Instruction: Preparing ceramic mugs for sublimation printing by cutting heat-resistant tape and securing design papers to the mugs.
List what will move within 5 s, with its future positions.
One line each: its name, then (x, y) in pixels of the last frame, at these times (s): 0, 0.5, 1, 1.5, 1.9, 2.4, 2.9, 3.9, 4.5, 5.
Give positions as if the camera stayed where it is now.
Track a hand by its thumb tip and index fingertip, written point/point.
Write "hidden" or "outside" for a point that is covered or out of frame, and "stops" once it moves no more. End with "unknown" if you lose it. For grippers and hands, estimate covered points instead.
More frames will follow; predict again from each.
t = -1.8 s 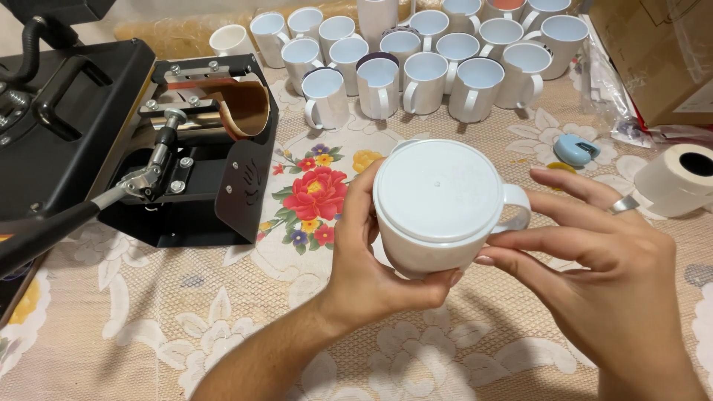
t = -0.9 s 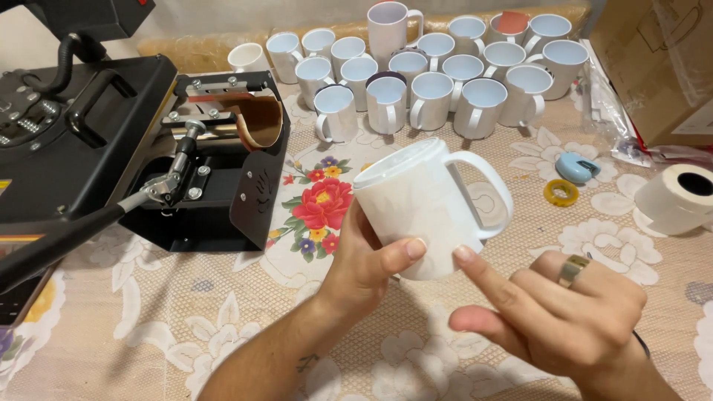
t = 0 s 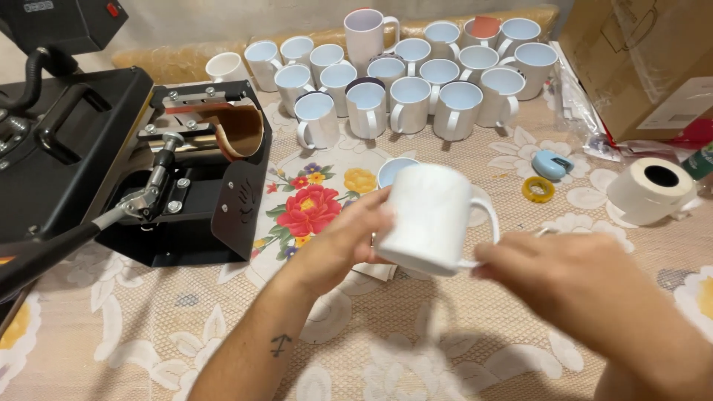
white mug wrapped in paper: (429, 219) (562, 80) (545, 99) stops
small white tape scrap: hidden hidden hidden (578, 286) (578, 286) (578, 286) (605, 291) (472, 296) (425, 295) (430, 298)
left hand: (389, 211)/(401, 185) (307, 171)/(328, 141) (304, 169)/(314, 132) (307, 179)/(319, 137) (320, 185)/(332, 146) (325, 192)/(340, 156) (434, 266)/(444, 242) (460, 303)/(465, 301) (436, 315)/(440, 319) (435, 319)/(438, 324)
right hand: (489, 277)/(499, 261) (588, 80)/(574, 96) (560, 106)/(548, 120) (646, 84)/(653, 66) (653, 207)/(657, 179) (660, 200)/(675, 175) (613, 312)/(598, 300) (487, 314)/(477, 309) (447, 320)/(442, 306) (443, 322)/(440, 305)

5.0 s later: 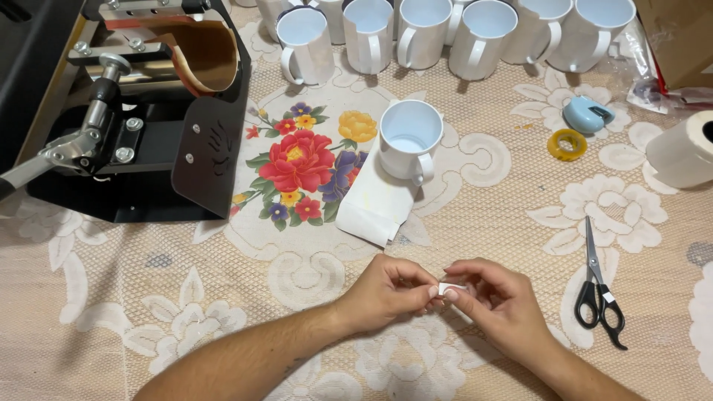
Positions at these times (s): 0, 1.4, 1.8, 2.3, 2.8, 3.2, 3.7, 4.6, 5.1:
black-handled scissors: (597, 287) (597, 287) (597, 287) (597, 287) (597, 287) (597, 287) (598, 277) (548, 283) (445, 300)
white tape strip: hidden outside outside outside (449, 284) (442, 272) (441, 267) (437, 251) (418, 236)
left hand: (438, 291)/(441, 296) (433, 279)/(436, 280) (436, 283)/(441, 282) (439, 287)/(443, 286) (435, 278)/(442, 270) (432, 272)/(429, 271) (428, 266)/(431, 267) (418, 250)/(424, 247) (403, 236)/(408, 232)
right hand: (447, 295)/(445, 275) (504, 262)/(527, 227) outside outside (475, 284)/(473, 293) (479, 283)/(463, 270) (596, 307)/(606, 278) (512, 311)/(526, 274) (413, 336)/(423, 309)

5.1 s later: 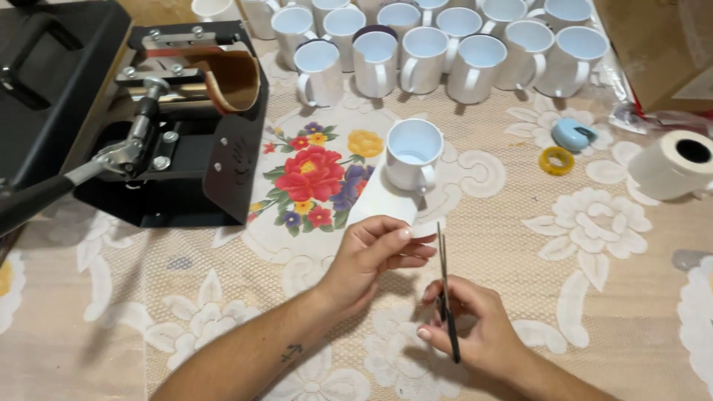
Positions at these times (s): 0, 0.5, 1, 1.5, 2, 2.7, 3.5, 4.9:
black-handled scissors: (447, 296) (448, 310) (448, 304) (448, 297) (443, 281) (547, 254) (532, 257) (532, 257)
white tape strip: (422, 231) (433, 238) (434, 239) (420, 237) (397, 188) (398, 194) (404, 215) (408, 176)
short cut piece of white tape: hidden hidden hidden hidden (412, 234) (420, 241) (424, 252) hidden
left hand: (408, 235)/(413, 232) (413, 242)/(416, 244) (415, 242)/(418, 246) (398, 231)/(410, 243) (411, 231)/(395, 197) (410, 237)/(393, 202) (409, 251)/(399, 217) (368, 217)/(398, 183)
right hand: (418, 330)/(426, 306) (421, 333)/(427, 315) (423, 329)/(427, 308) (425, 317)/(431, 304) (468, 301)/(446, 280) (525, 283)/(557, 268) (436, 260)/(433, 256) (581, 181)/(630, 155)

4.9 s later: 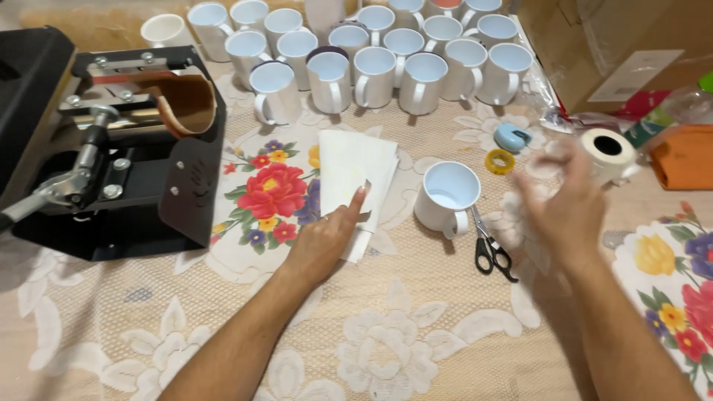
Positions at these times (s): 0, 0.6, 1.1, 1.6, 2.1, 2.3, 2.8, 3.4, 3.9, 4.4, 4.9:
large white tape roll: (602, 156) (596, 155) (556, 114) (364, 164) (356, 163) (358, 164) (369, 164) stops
white tape strip: (367, 186) (364, 180) hidden hidden hidden hidden hidden hidden (209, 122) hidden hidden
short cut piece of white tape: hidden hidden hidden hidden hidden hidden hidden hidden (420, 101) (497, 158) hidden
horse-and-rider design paper: (348, 173) (347, 170) (330, 171) (306, 159) (300, 160) (300, 159) (312, 163) (302, 170) (357, 208) (378, 301) (384, 300)
left hand: (334, 229)/(358, 193) (336, 224)/(354, 190) (326, 213)/(306, 174) (313, 212)/(287, 173) (313, 209)/(287, 172) (311, 210)/(284, 174) (307, 207)/(275, 173) (286, 195)/(246, 162) (310, 210)/(220, 140) (378, 268)/(359, 196) (369, 241)/(330, 174)
right hand: (519, 179)/(556, 152) (571, 151)/(646, 137) (532, 125)/(610, 73) (377, 185)/(365, 122) (341, 167)/(377, 110) (349, 175)/(366, 112) (382, 188)/(371, 116) (372, 173)/(384, 90) (399, 197)/(425, 124) (440, 227)/(490, 169) (369, 191)/(387, 108)

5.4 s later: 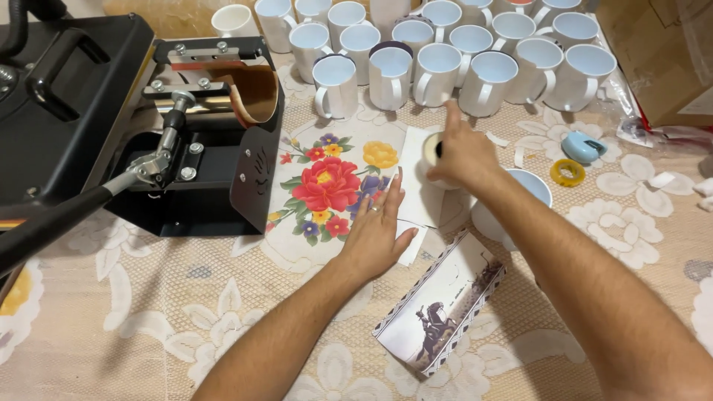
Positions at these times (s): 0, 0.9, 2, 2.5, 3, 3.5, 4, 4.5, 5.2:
large white tape roll: (438, 159) (498, 151) stops
stack of printed design papers: (419, 198) (429, 181) (423, 183) (428, 157) (387, 179) (383, 186) (383, 185) (374, 182) (444, 299)
dark purple design paper: hidden hidden hidden hidden (392, 178) (393, 183) (396, 180) (395, 173) (626, 213)
left hand: (415, 231)/(397, 177) (455, 177)/(404, 116) (375, 166)/(375, 111) (405, 185)/(378, 143) (380, 201)/(354, 163) (378, 191)/(370, 179) (373, 188)/(368, 181) (363, 185)/(361, 177) (428, 297)/(431, 228)
right hand: (431, 180)/(451, 105) (443, 230)/(486, 193) (419, 201)/(477, 169) (396, 200)/(451, 156) (401, 201)/(459, 165) (420, 190)/(456, 165) (416, 188)/(448, 169) (425, 180)/(451, 170) (631, 242)/(672, 222)

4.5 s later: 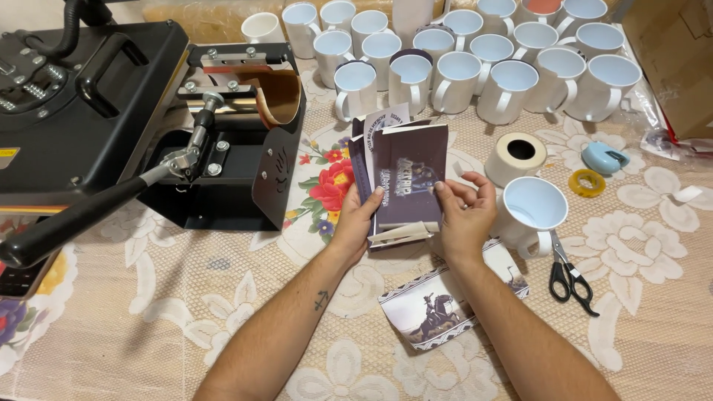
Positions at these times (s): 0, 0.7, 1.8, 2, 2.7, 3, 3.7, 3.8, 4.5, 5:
stack of printed design papers: (390, 184) (451, 300) (493, 169) (654, 81) (664, 89) stops
dark purple design paper: (411, 176) (644, 224) (695, 218) outside (701, 223) (639, 249) (531, 178) (531, 178) (504, 221) (500, 220)
left hand: (380, 187)/(377, 179) (439, 299)/(445, 231) (511, 152)/(486, 69) (638, 66)/outside (709, 23)/outside (675, 208)/(642, 70) (487, 188)/(484, 134) (484, 191)/(485, 140) (506, 252)/(485, 165) (504, 234)/(485, 149)
right hand: (441, 184)/(467, 175) (649, 252)/(693, 235) outside outside (712, 244)/outside (678, 257)/outside (579, 174)/(604, 136) (576, 179)/(599, 142) (584, 221)/(573, 182) (552, 237)/(544, 195)

